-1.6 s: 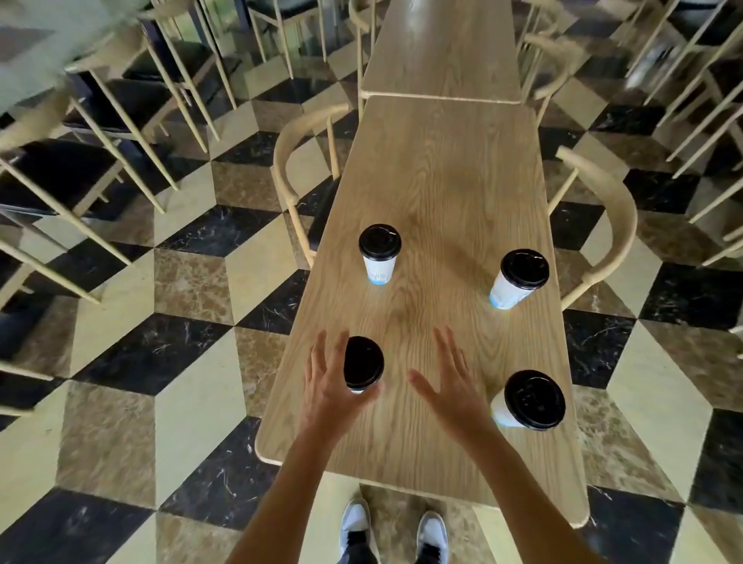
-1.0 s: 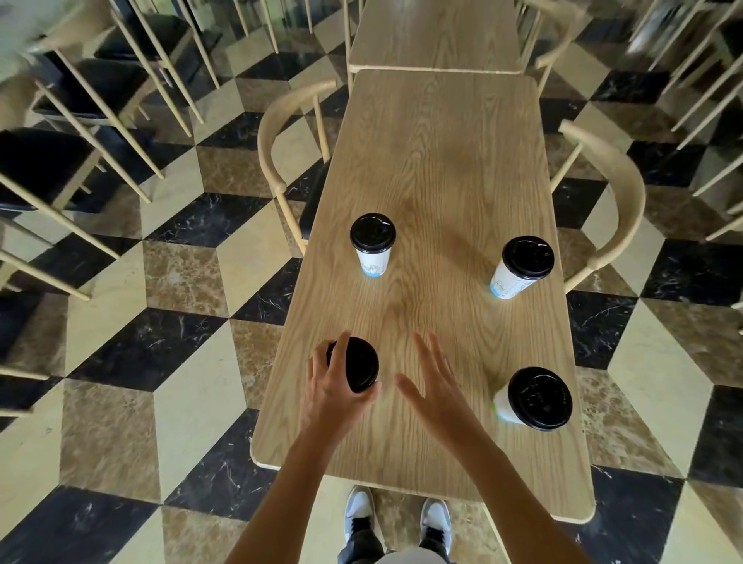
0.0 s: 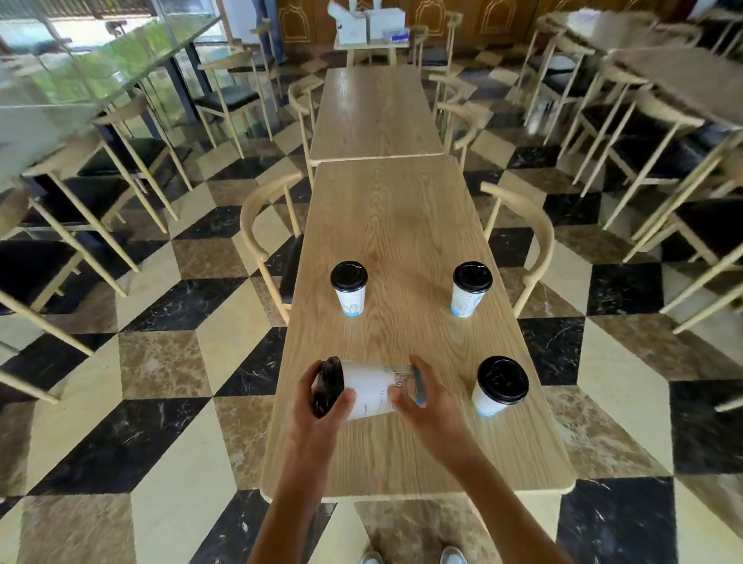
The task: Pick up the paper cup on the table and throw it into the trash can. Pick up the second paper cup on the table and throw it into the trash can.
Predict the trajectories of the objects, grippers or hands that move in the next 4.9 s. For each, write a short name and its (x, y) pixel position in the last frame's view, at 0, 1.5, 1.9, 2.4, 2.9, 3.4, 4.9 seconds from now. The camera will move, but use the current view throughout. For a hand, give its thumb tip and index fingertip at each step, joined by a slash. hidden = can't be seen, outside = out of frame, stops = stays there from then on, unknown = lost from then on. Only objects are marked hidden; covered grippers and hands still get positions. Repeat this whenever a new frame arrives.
white paper cup with black lid: (367, 388) hidden hidden hidden outside outside hidden

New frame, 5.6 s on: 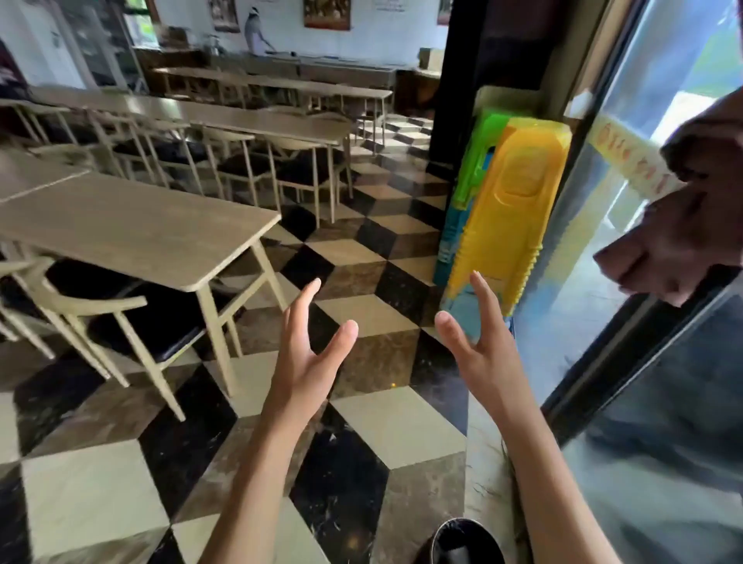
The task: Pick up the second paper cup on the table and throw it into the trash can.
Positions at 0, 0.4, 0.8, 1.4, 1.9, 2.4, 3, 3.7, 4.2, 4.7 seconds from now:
left hand: (354, 323)/(323, 273) outside unknown
right hand: (438, 311)/(471, 267) (50, 428)/(114, 327) unknown

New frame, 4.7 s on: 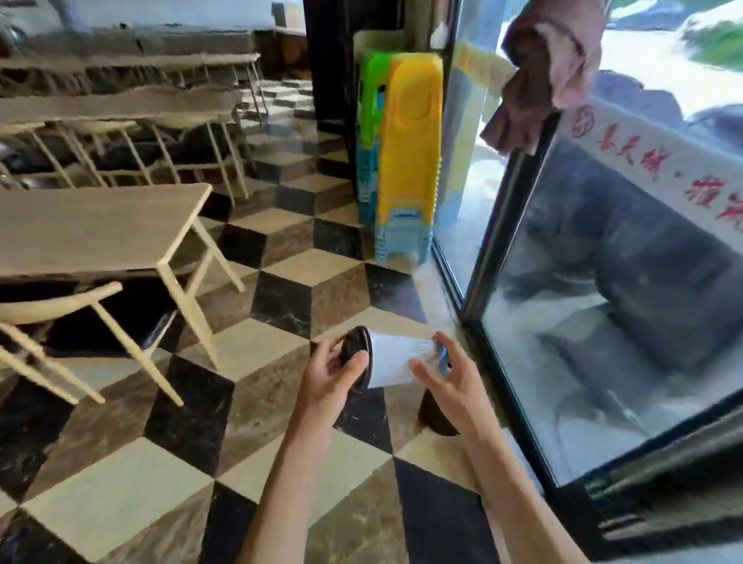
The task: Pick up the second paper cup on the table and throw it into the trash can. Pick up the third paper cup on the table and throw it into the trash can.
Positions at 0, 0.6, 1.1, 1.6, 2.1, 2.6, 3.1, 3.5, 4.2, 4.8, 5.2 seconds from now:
white paper cup with black lid: (391, 359) (473, 284) (466, 325) (450, 390) (453, 397) (453, 397) (453, 397) hidden hidden hidden hidden
left hand: (364, 356)/(358, 341) (459, 254)/(452, 253) (456, 295)/(450, 292) (443, 364)/(438, 363) (444, 373)/(437, 373) (452, 329)/(444, 328) (468, 215)/(456, 203) (455, 134)/(437, 112) (312, 176)/(265, 159) unknown
right hand: (412, 359)/(432, 333) (485, 274)/(509, 267) (476, 310)/(493, 310) (460, 377)/(471, 380) (462, 386)/(469, 384) (474, 336)/(481, 333) (502, 219)/(513, 210) (496, 133)/(512, 120) (351, 153)/(347, 130) outside unknown

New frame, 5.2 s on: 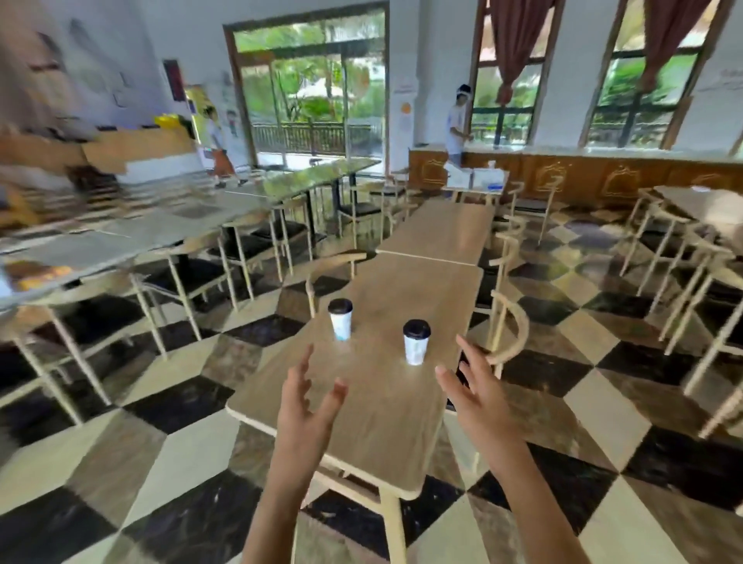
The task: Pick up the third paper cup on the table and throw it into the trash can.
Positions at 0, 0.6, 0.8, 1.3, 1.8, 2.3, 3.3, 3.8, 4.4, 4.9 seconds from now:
white paper cup with black lid: (340, 319) (340, 319) (340, 319) (340, 319) (345, 316) (351, 303) (682, 506) hidden hidden hidden
left hand: (343, 378)/(313, 340) (334, 282)/(313, 269) (335, 275)/(318, 264) (337, 297)/(326, 285) (350, 312)/(341, 299) (346, 288)/(341, 284) (652, 466)/(666, 444) unknown
right hand: (437, 364)/(456, 329) (376, 276)/(386, 263) (369, 271)/(380, 261) (356, 285)/(367, 283) (360, 294)/(373, 296) (366, 296)/(380, 297) (710, 533)/outside unknown

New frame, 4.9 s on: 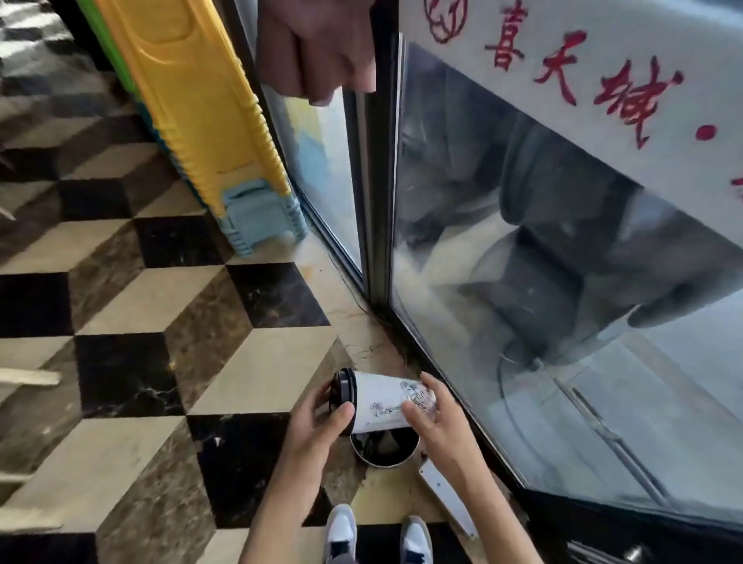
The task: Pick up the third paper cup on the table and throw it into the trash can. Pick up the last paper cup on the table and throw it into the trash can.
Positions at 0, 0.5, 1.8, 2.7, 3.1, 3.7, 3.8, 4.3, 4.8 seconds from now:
white paper cup with black lid: (383, 401) (379, 433) (356, 421) hidden hidden hidden hidden hidden hidden
left hand: (358, 405)/(347, 379) (362, 426)/(356, 417) (334, 349)/(321, 328) unknown
right hand: (401, 402)/(417, 373) (389, 426)/(399, 416) (380, 349)/(394, 330) outside unknown

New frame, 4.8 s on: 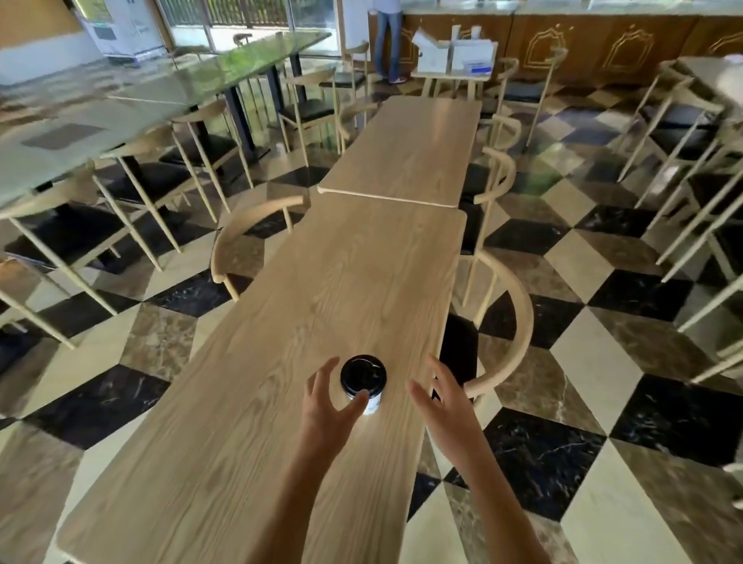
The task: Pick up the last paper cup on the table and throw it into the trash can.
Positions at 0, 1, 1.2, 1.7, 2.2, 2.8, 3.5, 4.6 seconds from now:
white paper cup with black lid: (363, 384) (365, 371) (373, 370) (432, 431) outside hidden hidden hidden
left hand: (365, 394)/(339, 357) (370, 369)/(346, 343) (364, 368)/(345, 343) (407, 445)/(397, 390) outside unknown
right hand: (409, 379)/(426, 350) (399, 367)/(414, 351) (399, 366)/(413, 348) (461, 437)/(486, 406) outside unknown

